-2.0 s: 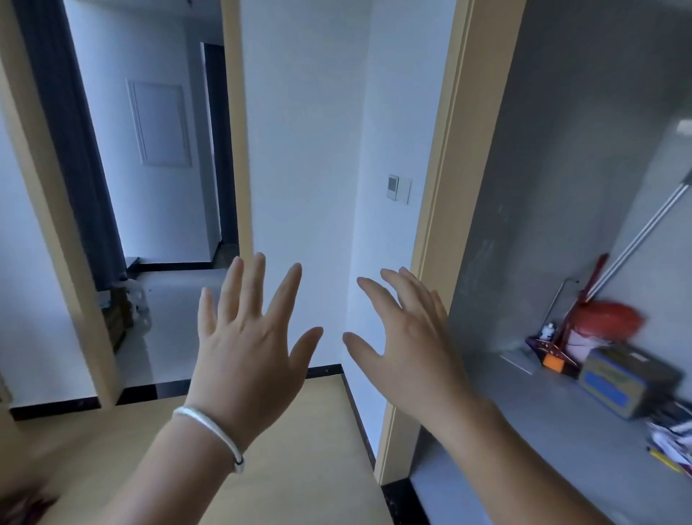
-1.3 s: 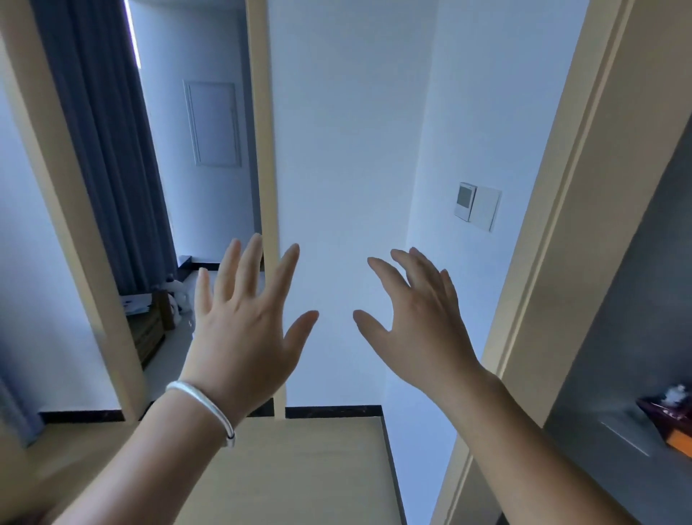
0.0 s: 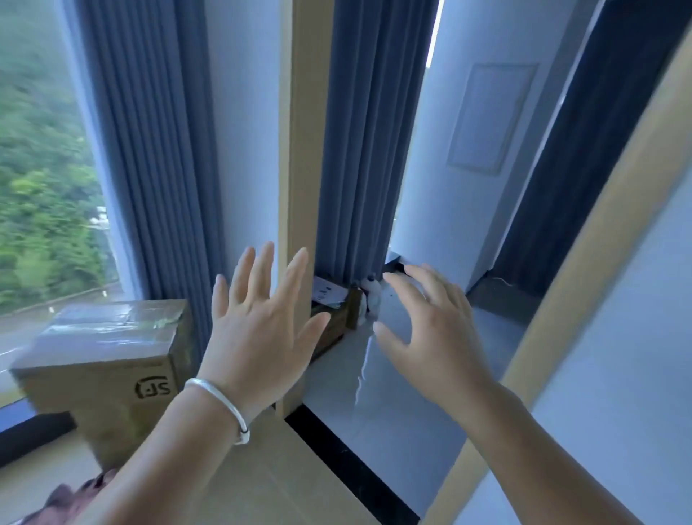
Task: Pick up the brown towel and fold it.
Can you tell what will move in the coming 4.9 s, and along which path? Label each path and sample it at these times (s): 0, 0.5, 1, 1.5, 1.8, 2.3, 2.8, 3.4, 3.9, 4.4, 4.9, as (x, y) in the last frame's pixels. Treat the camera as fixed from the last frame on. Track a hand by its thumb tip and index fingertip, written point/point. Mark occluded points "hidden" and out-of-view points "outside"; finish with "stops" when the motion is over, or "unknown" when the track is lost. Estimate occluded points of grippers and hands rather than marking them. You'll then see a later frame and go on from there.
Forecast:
brown towel: hidden (141, 485) (141, 485) (141, 485) (141, 485) (145, 481) (133, 483) (90, 502) (60, 502) (33, 522) outside
left hand: (323, 307)/(298, 241) (158, 279)/(107, 234) outside (0, 455)/outside (81, 508)/(69, 503) (149, 503)/(150, 504) (145, 489)/(136, 481) (44, 501)/(43, 496) (31, 495)/(21, 494) outside outside
right hand: (378, 320)/(388, 275) (210, 287)/(200, 254) (74, 324)/(61, 297) (68, 436)/(58, 422) (124, 486)/(114, 480) (171, 479)/(166, 471) (148, 478)/(144, 480) (90, 483)/(87, 483) (20, 486)/(20, 484) (39, 517)/(31, 517) outside

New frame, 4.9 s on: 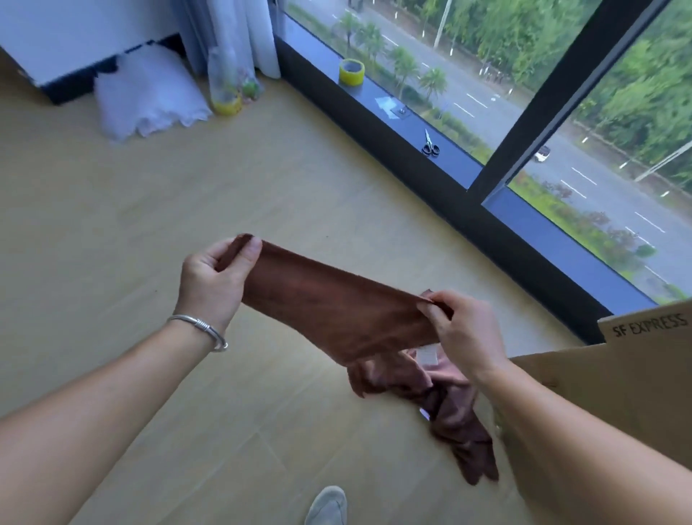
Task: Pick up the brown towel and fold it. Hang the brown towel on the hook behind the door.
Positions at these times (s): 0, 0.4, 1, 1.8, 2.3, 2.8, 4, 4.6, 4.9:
brown towel: (341, 312) (139, 276) (179, 493) outside (302, 464) (301, 467) (245, 457) hidden hidden
left hand: (258, 237)/(265, 244) outside outside outside (225, 444)/(223, 443) (281, 496)/(270, 464) outside/(187, 522) unknown
right hand: (420, 301)/(421, 305) (242, 224)/(234, 219) (303, 479)/(299, 476) (356, 506)/(353, 507) (311, 389)/(304, 383) (325, 451)/(314, 425) (312, 441)/(311, 430) unknown

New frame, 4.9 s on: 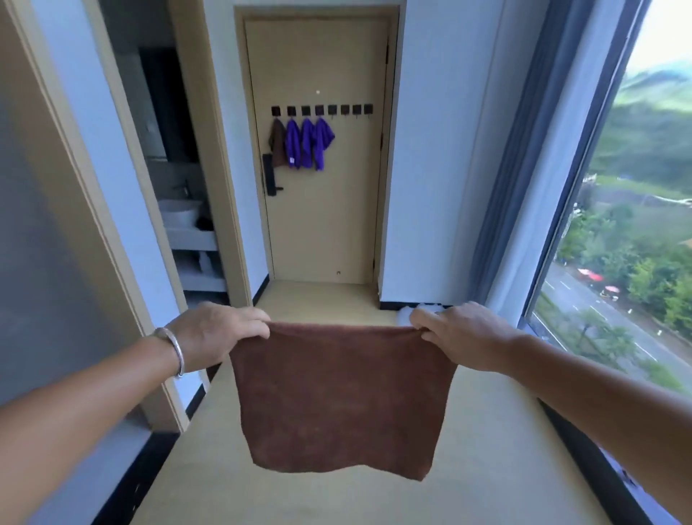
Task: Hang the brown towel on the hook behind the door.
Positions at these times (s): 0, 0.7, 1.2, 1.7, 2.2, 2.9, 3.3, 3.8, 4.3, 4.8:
brown towel: (342, 398) (283, 278) (271, 252) (279, 194) (279, 171) (286, 159) (298, 155) (311, 150) (319, 146) (329, 140)
left hand: (226, 339)/(260, 341) (176, 172)/(191, 176) (193, 164)/(208, 165) (223, 141)/(236, 144) (247, 128)/(261, 129) (269, 129)/(277, 127) (283, 129)/(292, 127) (299, 128)/(308, 126) (309, 127)/(316, 125) (319, 121)/(327, 119)
right hand: (424, 329)/(425, 326) (370, 172)/(363, 188) (338, 151)/(318, 156) (319, 133)/(311, 136) (309, 127)/(299, 127) (306, 129)/(301, 129) (316, 128)/(311, 128) (326, 129)/(319, 127) (333, 126)/(327, 124) (340, 119)/(335, 117)

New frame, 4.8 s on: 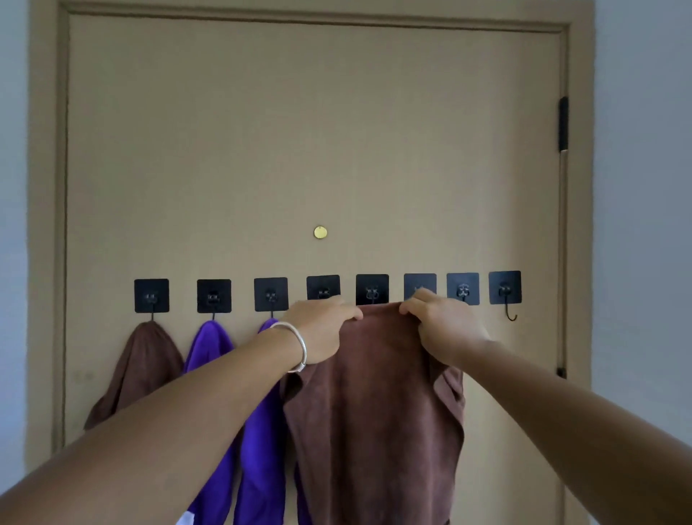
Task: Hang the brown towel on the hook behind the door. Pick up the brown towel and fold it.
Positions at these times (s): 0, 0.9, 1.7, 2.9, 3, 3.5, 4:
brown towel: (378, 417) (371, 395) (389, 401) hidden hidden hidden hidden
left hand: (330, 325)/(364, 316) (365, 348)/(364, 345) (388, 374)/(396, 337) unknown
right hand: (427, 317)/(398, 307) (400, 356)/(397, 350) (401, 384)/(394, 359) unknown

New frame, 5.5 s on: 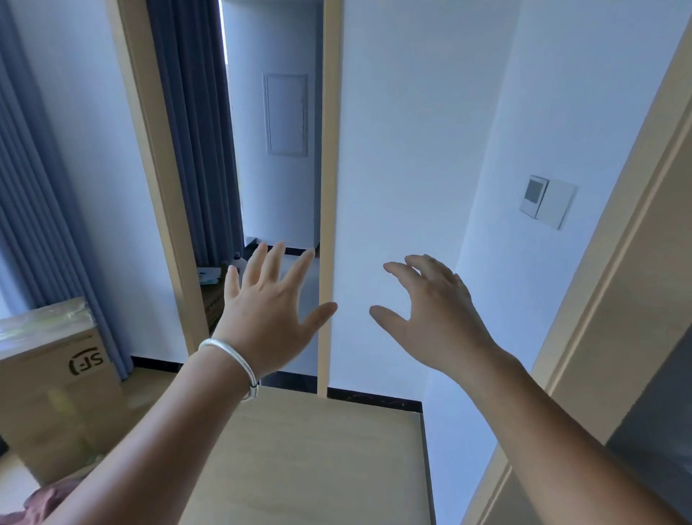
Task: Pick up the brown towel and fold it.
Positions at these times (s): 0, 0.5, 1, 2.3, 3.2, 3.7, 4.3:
left hand: (334, 300)/(309, 242) (296, 221)/(281, 192) (232, 207)/(214, 185) outside outside (19, 508)/outside outside
right hand: (372, 304)/(386, 261) (317, 224)/(326, 202) (247, 208)/(248, 190) (10, 239)/outside (1, 390)/outside (36, 481)/(14, 489) (34, 522)/outside

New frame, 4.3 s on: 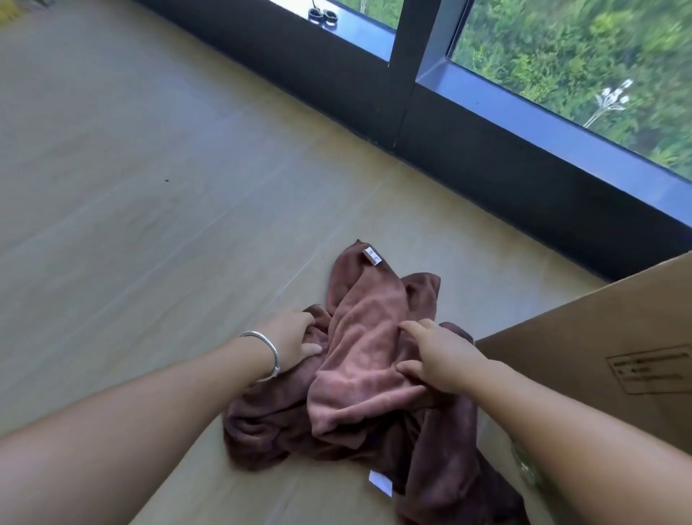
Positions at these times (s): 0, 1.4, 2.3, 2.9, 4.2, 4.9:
brown towel: (365, 352) (366, 393) (354, 384) (326, 255) hidden hidden
left hand: (321, 344)/(313, 326) (323, 343)/(326, 304) (312, 327)/(310, 299) (190, 221)/(175, 223) unknown
right hand: (394, 364)/(398, 323) (391, 462)/(380, 451) (314, 306)/(314, 313) outside unknown

